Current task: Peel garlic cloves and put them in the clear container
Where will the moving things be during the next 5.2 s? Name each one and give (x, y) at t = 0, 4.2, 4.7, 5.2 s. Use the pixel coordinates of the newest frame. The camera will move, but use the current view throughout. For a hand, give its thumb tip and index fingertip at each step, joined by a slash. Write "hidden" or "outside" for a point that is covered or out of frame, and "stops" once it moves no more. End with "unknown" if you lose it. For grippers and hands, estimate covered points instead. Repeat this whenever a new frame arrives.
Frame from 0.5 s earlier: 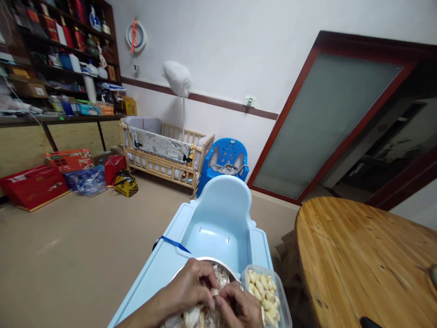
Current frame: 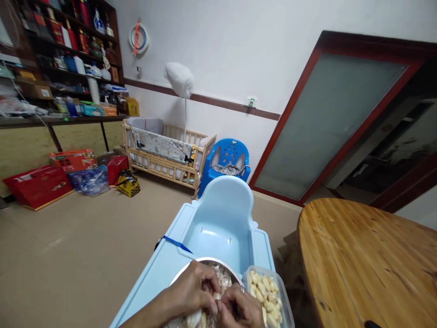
garlic clove: (217, 297) (220, 288) (212, 268) (217, 278)
left hand: (213, 310)/(220, 299) (215, 295)/(225, 287) (216, 270)/(215, 265) (219, 289)/(219, 277)
right hand: (221, 298)/(222, 310) (228, 291)/(223, 302) unknown

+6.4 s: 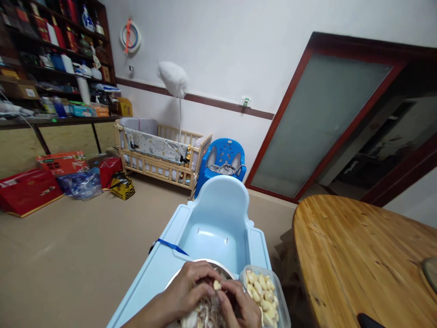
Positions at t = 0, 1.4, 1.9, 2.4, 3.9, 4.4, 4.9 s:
left hand: (211, 289)/(226, 285) (212, 281)/(217, 285) (215, 298)/(216, 291) (212, 296)/(219, 295) (215, 281)/(218, 282) (212, 270)/(213, 279) (217, 293)/(221, 298)
right hand: (223, 290)/(219, 285) (218, 293)/(213, 290) (224, 292)/(216, 288) (227, 291)/(220, 298) unknown

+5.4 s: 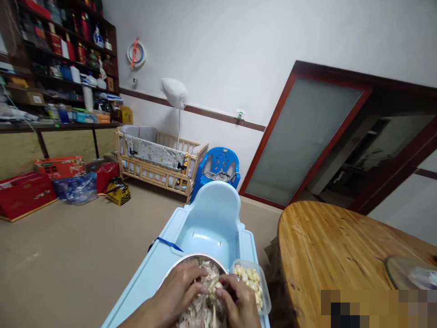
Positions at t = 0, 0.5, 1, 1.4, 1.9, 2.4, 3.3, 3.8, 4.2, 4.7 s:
garlic clove: (218, 285) (206, 280) (212, 280) (217, 281) (217, 281) (215, 286) (215, 285) (217, 280) stops
left hand: (201, 284)/(212, 277) (198, 285)/(210, 273) (204, 285)/(214, 272) (194, 292)/(212, 278) (202, 280)/(210, 280) (210, 284)/(212, 299) (211, 279)/(210, 294) (209, 285)/(212, 297) (204, 288)/(216, 288) (202, 281)/(212, 287)
right hand: (221, 287)/(215, 283) (210, 283)/(203, 284) (207, 288)/(200, 290) (220, 269)/(215, 275) (220, 270)/(217, 279) (217, 274)/(215, 283) (217, 276)/(215, 288) (220, 273)/(217, 275) (220, 274)/(214, 274) (218, 274)/(211, 272)

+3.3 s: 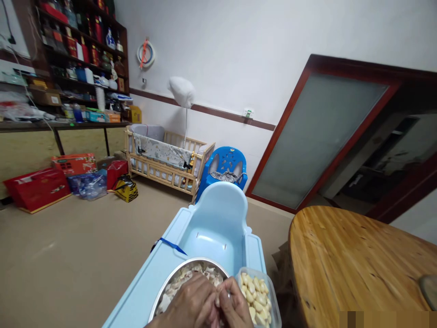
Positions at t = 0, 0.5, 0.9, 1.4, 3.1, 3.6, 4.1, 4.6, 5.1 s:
garlic clove: (218, 297) (222, 291) (221, 289) (219, 290) (217, 292) (230, 286) (220, 291) (215, 292) (214, 293)
left hand: (214, 291)/(213, 306) (212, 298)/(215, 311) (207, 301)/(220, 301) (205, 292)/(215, 298) (211, 289)/(215, 302) (208, 292)/(213, 306) (214, 293)/(216, 305) (213, 294)/(215, 303) (205, 297)/(211, 306)
right hand: (222, 288)/(218, 300) (225, 283)/(222, 285) (224, 285)/(218, 283) (222, 284)/(215, 281) unknown

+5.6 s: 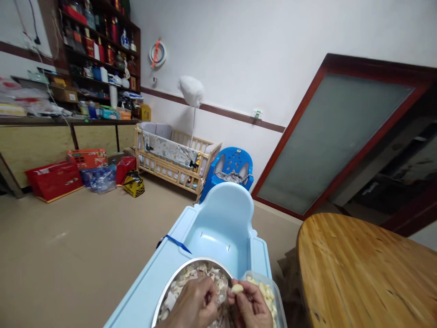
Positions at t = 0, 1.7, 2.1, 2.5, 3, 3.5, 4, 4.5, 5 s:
garlic clove: (238, 289) (218, 293) (225, 291) (232, 290) (231, 291) (228, 290) (231, 284) (226, 289) (223, 293)
left hand: (207, 294)/(212, 305) (210, 287)/(214, 299) (209, 290)/(214, 299) (210, 293)/(215, 302) (221, 297)/(222, 308) (223, 302)/(218, 304) (214, 297)/(220, 304) (215, 289)/(218, 302) (212, 291)/(221, 300)
right hand: (239, 291)/(241, 283) (220, 298)/(219, 291) unknown

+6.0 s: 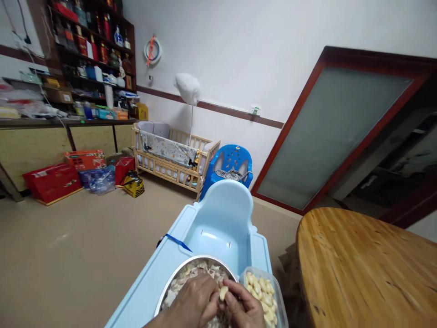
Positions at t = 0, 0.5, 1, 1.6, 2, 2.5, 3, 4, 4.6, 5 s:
garlic clove: (223, 292) (222, 290) (224, 289) (219, 297) (244, 284) hidden hidden hidden hidden hidden
garlic clove: hidden hidden hidden hidden hidden (209, 293) (209, 293) (208, 290) (218, 286) (218, 290)
left hand: (213, 289)/(216, 302) (207, 282)/(211, 294) (204, 289)/(213, 293) (210, 292)/(212, 304) (206, 288)/(209, 301) (191, 281)/(207, 276) (186, 304)/(199, 303) (201, 293)/(217, 283) (206, 296)/(222, 276) (206, 296)/(224, 280)
right hand: (226, 292)/(223, 281) (224, 293)/(219, 280) (223, 293)/(225, 286) (216, 302)/(216, 298) (243, 286)/(242, 279) (264, 293)/(257, 282) (211, 300)/(210, 282) (220, 287)/(217, 288) (221, 290)/(219, 280) (218, 293)/(214, 280)

